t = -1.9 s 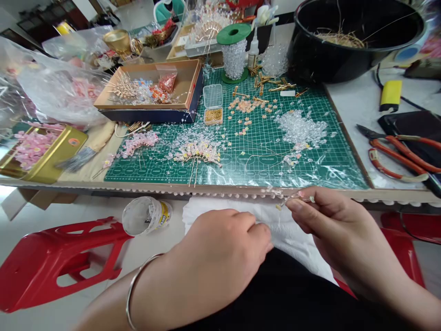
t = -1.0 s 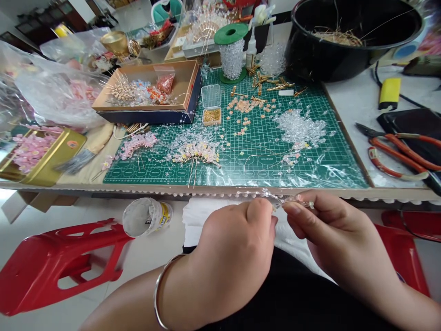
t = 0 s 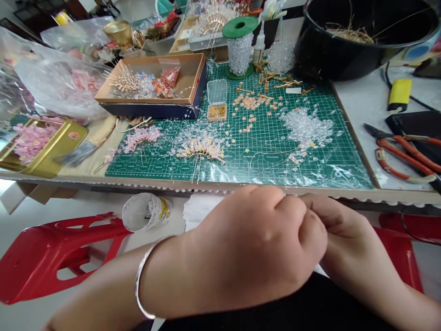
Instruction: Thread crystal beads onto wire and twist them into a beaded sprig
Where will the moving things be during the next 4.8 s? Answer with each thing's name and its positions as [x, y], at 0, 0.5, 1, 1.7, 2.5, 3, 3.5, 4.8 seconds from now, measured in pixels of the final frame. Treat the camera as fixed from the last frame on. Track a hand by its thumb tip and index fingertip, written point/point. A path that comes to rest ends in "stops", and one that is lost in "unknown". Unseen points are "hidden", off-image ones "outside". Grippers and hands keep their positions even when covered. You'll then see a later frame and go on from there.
crystal beaded wire sprig: [299, 212] [310, 221] [296, 226] [290, 240] [299, 211] [294, 206] [283, 204] [291, 248]
left hand: [286, 226]/[289, 231] [294, 214]/[281, 218] [289, 215]/[287, 216] [285, 238]/[293, 233] [286, 218]/[279, 218] [290, 225]/[270, 219] [279, 225]/[279, 224] [294, 220]/[278, 226]

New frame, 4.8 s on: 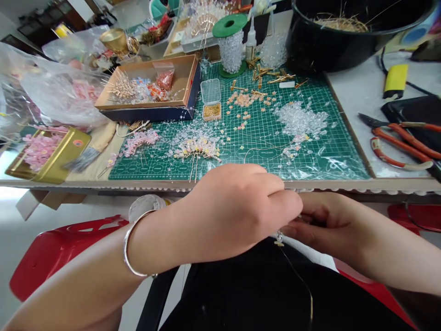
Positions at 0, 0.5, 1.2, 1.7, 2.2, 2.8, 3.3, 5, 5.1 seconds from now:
crystal beaded wire sprig: [280, 236] [286, 248] [293, 267] [289, 234] [294, 230] [285, 217] [290, 228] [275, 199] [276, 204]
left hand: [283, 210]/[269, 217] [293, 228]/[271, 229] [320, 245]/[289, 249] [302, 238]/[293, 231] [301, 246]/[289, 222] [309, 234]/[283, 220] [285, 218]/[285, 228] [297, 256]/[302, 271] unknown

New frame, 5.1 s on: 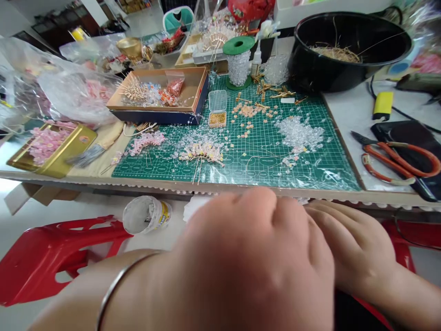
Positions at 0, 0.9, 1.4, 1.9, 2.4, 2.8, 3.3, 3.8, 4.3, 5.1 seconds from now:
crystal beaded wire sprig: [276, 207] [288, 244] [284, 222] [290, 239] [291, 213] [293, 198] [290, 233] [284, 250] [289, 238] [289, 240]
right hand: [300, 225]/[283, 225] [311, 236]/[300, 250] [302, 226]/[289, 228] [308, 238]/[299, 242] [307, 217]/[299, 223] [307, 205]/[302, 202] [297, 225]/[298, 233] [296, 243]/[291, 254] [302, 231]/[288, 203] [279, 242]/[277, 238]

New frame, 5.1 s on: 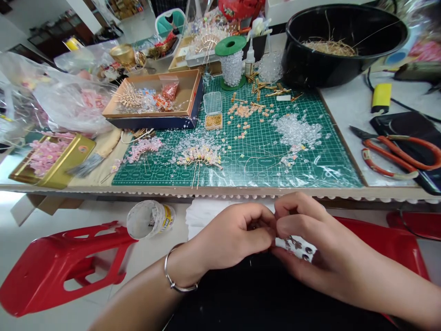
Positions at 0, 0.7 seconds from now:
left hand: [280, 243]/[277, 241] [286, 232]/[274, 233]
right hand: [280, 245]/[277, 242] [300, 248]/[284, 234]

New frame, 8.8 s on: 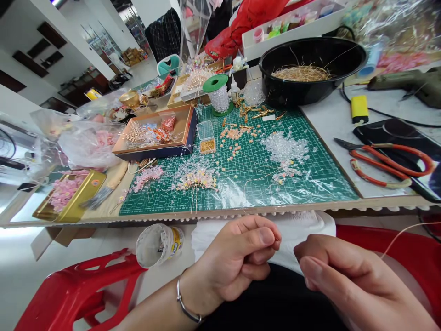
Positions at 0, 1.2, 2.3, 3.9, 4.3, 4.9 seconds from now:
long thin gold wire: [292, 253] [286, 258] [275, 243] [268, 261] [379, 267] [333, 234]
left hand: [279, 233]/[276, 246] [291, 265]/[280, 263] [229, 203]/[233, 215] [294, 200]/[289, 209] [352, 258]/[350, 269] [331, 238]/[316, 247]
right hand: [298, 257]/[328, 297] [284, 260]/[283, 283] [323, 281]/[309, 275] unknown

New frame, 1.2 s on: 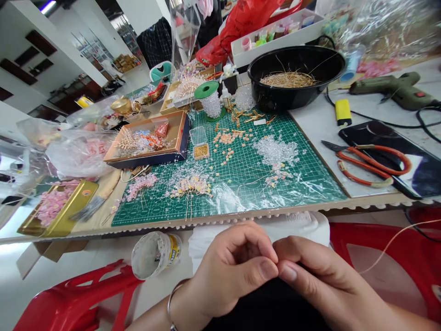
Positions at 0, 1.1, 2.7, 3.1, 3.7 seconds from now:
long thin gold wire: [278, 264] [266, 249] [262, 267] [367, 267] [323, 237]
left hand: [282, 272]/[272, 270] [219, 213]/[223, 223] [284, 204]/[280, 214] [343, 259]/[341, 271] [321, 241]/[307, 250]
right hand: [275, 267]/[277, 289] [316, 285]/[301, 280] unknown

